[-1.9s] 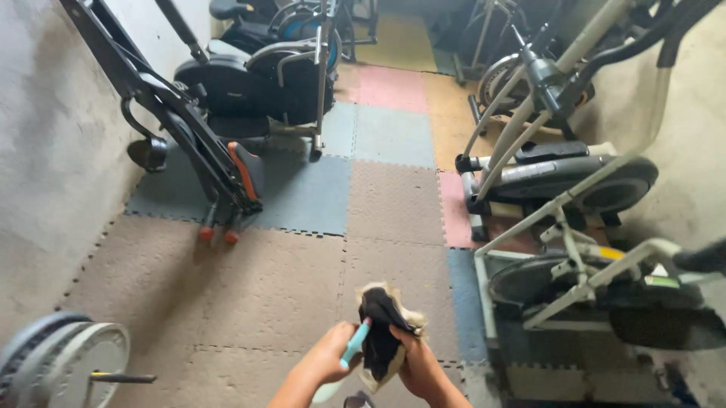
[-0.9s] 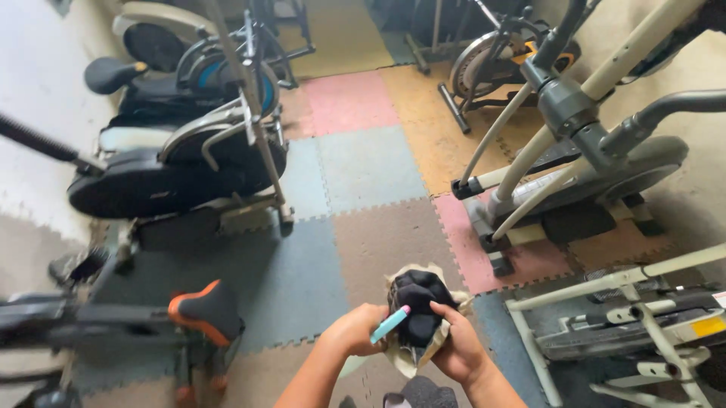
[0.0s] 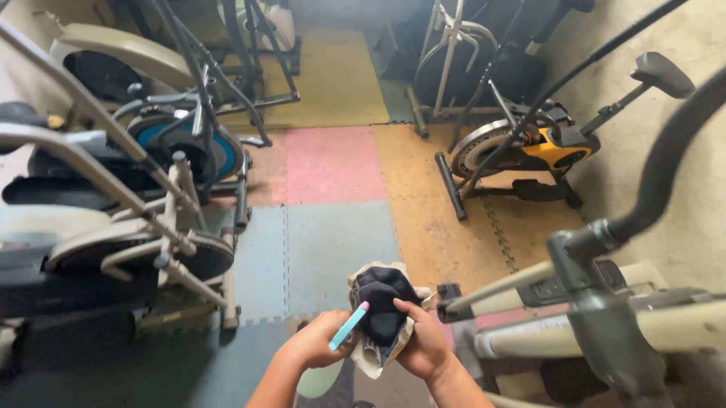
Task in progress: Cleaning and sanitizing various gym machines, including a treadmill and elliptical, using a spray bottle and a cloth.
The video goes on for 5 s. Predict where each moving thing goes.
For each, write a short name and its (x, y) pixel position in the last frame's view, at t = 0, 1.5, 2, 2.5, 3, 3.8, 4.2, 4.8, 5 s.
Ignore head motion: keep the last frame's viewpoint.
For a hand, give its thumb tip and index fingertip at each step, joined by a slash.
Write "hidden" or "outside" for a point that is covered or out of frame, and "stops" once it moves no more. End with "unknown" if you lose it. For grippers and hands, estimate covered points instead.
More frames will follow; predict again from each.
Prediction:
spray bottle with turquoise head and pink nozzle: (331, 355) (358, 64) (357, 10) outside outside outside outside outside outside
blue cloth with frayed white edges: (383, 313) (389, 39) outside outside outside outside outside outside outside
left hand: (351, 346)/(350, 338) (368, 63)/(369, 60) (365, 11)/(367, 8) outside outside outside outside outside outside
right hand: (398, 299)/(373, 296) (394, 31)/(383, 36) outside outside outside outside outside outside outside

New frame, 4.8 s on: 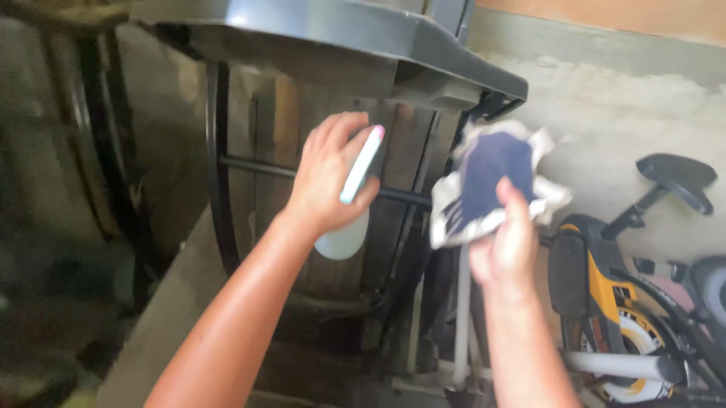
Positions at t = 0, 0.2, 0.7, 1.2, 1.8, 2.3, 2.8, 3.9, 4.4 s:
spray bottle with turquoise head and pink nozzle: (348, 201) (345, 146) (333, 137) (331, 136) (328, 135) (336, 133) (353, 141) (182, 101) (148, 97)
blue cloth with frayed white edges: (495, 181) (516, 123) (405, 50) (489, 93) (459, 74) (495, 81) (456, 59) (252, 18) (310, 29)
left hand: (368, 182)/(375, 131) (371, 123)/(354, 48) (363, 116)/(364, 28) (354, 119)/(361, 32) (349, 112)/(354, 30) (360, 111)/(365, 30) (377, 123)/(381, 33) (196, 74)/(196, 21) (162, 61)/outside
right hand: (501, 184)/(487, 154) (525, 132)/(518, 117) (395, 35)/(393, 37) (468, 95)/(479, 62) (430, 70)/(437, 38) (499, 66)/(502, 81) (436, 83)/(453, 41) (195, 8)/(223, 16) (273, 36)/outside

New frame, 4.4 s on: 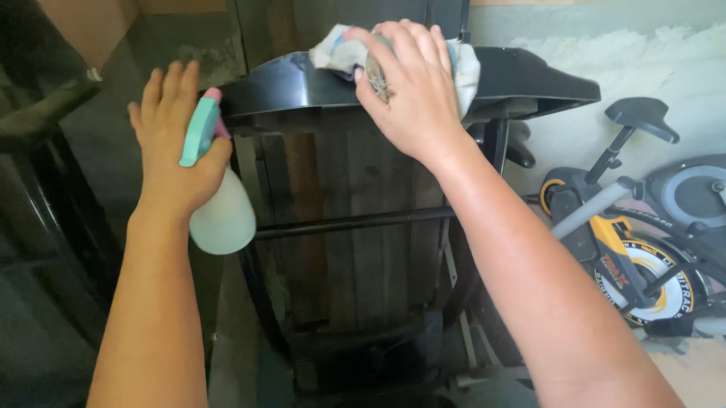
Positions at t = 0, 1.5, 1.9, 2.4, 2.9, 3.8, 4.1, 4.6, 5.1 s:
spray bottle with turquoise head and pink nozzle: (213, 178) (323, 250) (371, 270) (351, 274) (320, 301) (325, 282) (379, 260) (385, 267) (385, 267)
blue cloth with frayed white edges: (397, 66) (565, 81) (471, 197) (459, 223) (384, 230) (352, 233) (434, 227) (521, 184) (488, 234)
left hand: (217, 134)/(193, 65) (322, 226)/(303, 182) (376, 251)/(362, 216) (360, 258)/(345, 226) (328, 290)/(325, 267) (334, 273)/(331, 250) (388, 244)/(384, 227) (398, 256)/(396, 225) (398, 261)/(394, 226)
right hand: (352, 81)/(345, 39) (537, 90)/(565, 55) (463, 203)/(473, 191) (439, 220)/(443, 208) (356, 234)/(362, 217) (344, 255)/(331, 222) (427, 250)/(419, 212) (518, 181)/(545, 164) (470, 241)/(493, 232)

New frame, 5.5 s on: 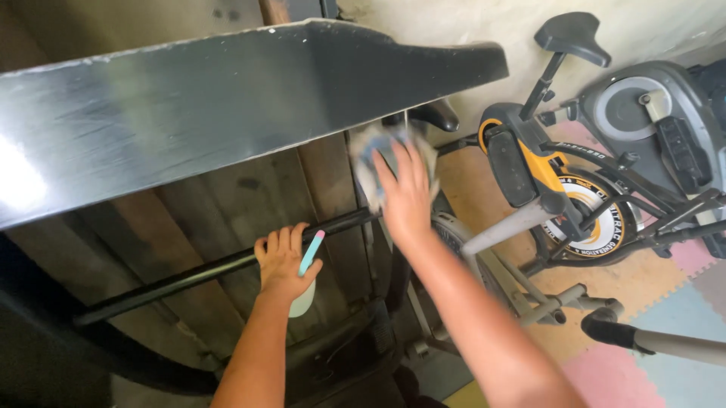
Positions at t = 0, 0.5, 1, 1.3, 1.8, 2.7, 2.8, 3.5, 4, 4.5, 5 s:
blue cloth with frayed white edges: (391, 164) (392, 194) (398, 140) (385, 209) (404, 179) (401, 157) (404, 186) (404, 201) (401, 204) (396, 238) (395, 259)
right hand: (396, 185)/(377, 152) (380, 208)/(372, 180) (382, 145)/(374, 135) (394, 234)/(373, 201) (400, 205)/(378, 177) (388, 192)/(420, 140) (395, 212)/(424, 168) (430, 197)/(428, 196) (415, 238)/(394, 201) (399, 259)/(398, 245) (404, 277)/(400, 265)

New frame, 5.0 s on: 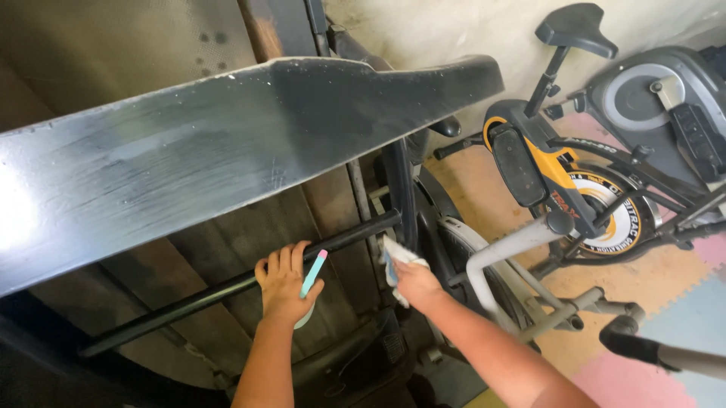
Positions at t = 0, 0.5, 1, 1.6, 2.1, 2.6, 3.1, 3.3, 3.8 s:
spray bottle with turquoise head and pink nozzle: (305, 294) (307, 289) (344, 276) (338, 275) (339, 274) (335, 275) (333, 264) (337, 260) (337, 258)
blue cloth with frayed white edges: (400, 269) (405, 315) (403, 199) (405, 271) (416, 273) (409, 303) (416, 256) (412, 277) (426, 253)
left hand: (321, 285)/(305, 243) (321, 278)/(306, 238) (353, 265)/(333, 226) (352, 267)/(339, 230) (354, 272)/(342, 232) (347, 275)/(342, 234) (348, 262)/(341, 225) stops
right hand: (410, 287)/(406, 275) (414, 319)/(408, 306) (394, 236)/(418, 193) (419, 260)/(414, 257) (418, 265)/(415, 256) (418, 296)/(410, 285) (440, 253)/(426, 247) (418, 269)/(413, 260) (425, 251)/(420, 246)

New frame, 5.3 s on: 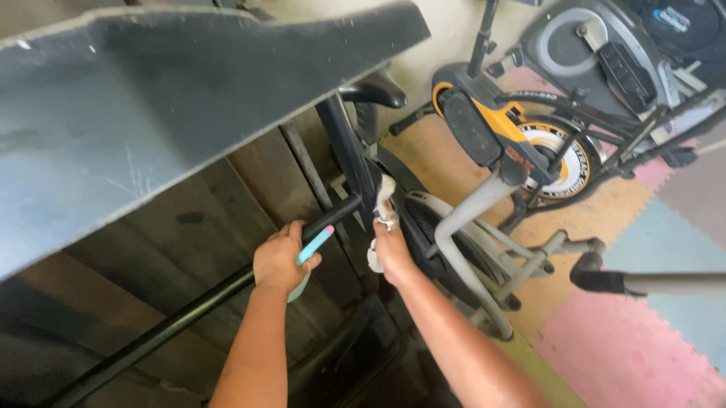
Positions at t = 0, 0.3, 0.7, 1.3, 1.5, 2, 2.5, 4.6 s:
spray bottle with turquoise head and pink nozzle: (303, 265) (304, 268) (309, 302) outside outside outside outside outside
blue cloth with frayed white edges: (382, 220) (387, 225) (379, 277) (337, 363) (311, 395) outside outside (119, 396)
left hand: (315, 257)/(299, 224) (317, 263)/(300, 230) (314, 286)/(285, 258) (342, 397)/(325, 380) outside outside outside outside
right hand: (376, 221)/(378, 210) (385, 231)/(387, 215) (388, 263)/(382, 262) (339, 352)/(330, 366) (318, 379)/(306, 398) outside outside outside/(144, 395)

